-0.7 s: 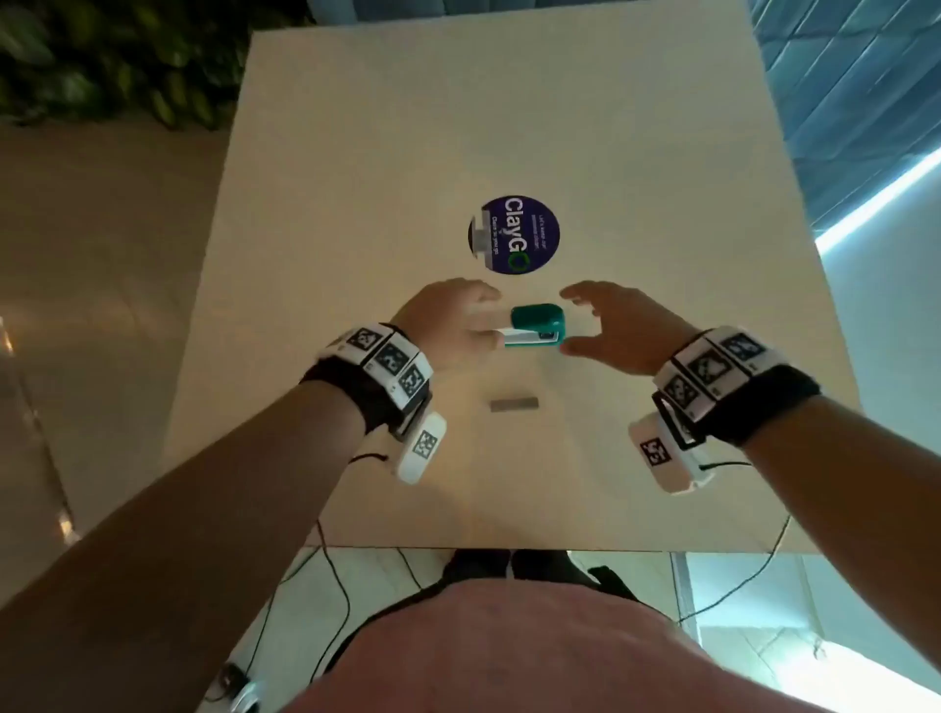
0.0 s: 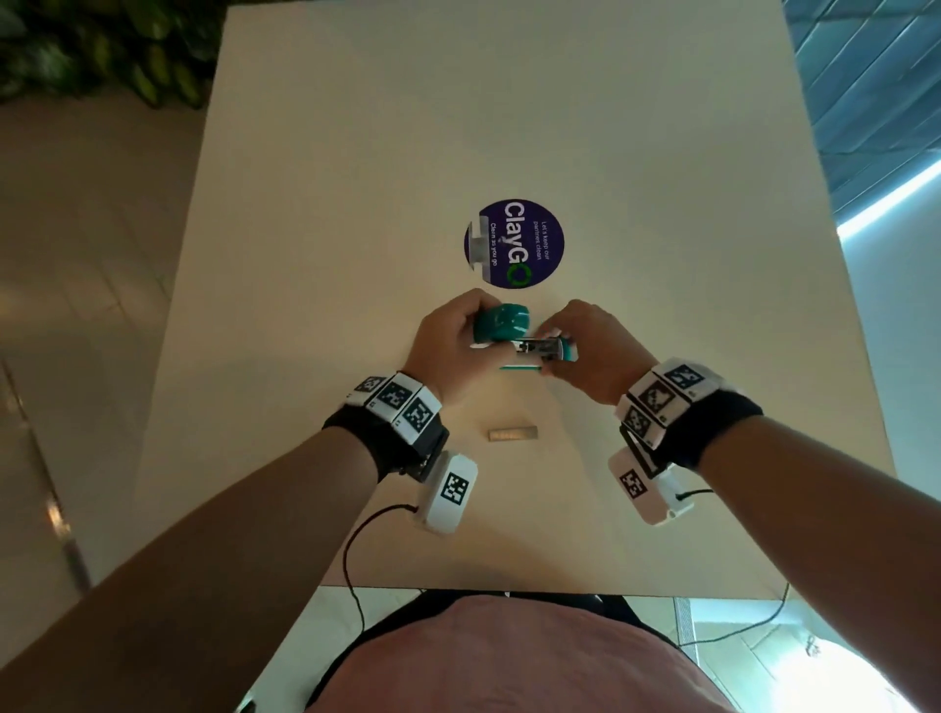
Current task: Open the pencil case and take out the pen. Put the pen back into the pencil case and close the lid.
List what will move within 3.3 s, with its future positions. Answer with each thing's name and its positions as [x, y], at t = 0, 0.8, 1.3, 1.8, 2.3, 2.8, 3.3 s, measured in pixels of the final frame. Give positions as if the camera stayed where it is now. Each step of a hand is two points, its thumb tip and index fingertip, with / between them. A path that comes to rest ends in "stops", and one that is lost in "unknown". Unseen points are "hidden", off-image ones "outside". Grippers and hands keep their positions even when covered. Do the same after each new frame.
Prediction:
teal stapler: [523, 338] [466, 352] [469, 357] [466, 354] [460, 354] [463, 354] [471, 354]
strip of metal staples: [513, 434] [513, 434] [513, 434] [524, 420] [525, 347] hidden hidden
left hand: [509, 350]/[502, 328] [413, 353]/[393, 352] [464, 372]/[448, 326] [499, 364]/[494, 339] [495, 366]/[492, 337] [495, 366]/[494, 339] [411, 368]/[415, 348]
right hand: [542, 368]/[538, 337] [543, 360]/[537, 343] [540, 368]/[541, 332] [504, 424]/[504, 416] [519, 358]/[518, 348] [524, 360]/[511, 336] [534, 373]/[530, 342]

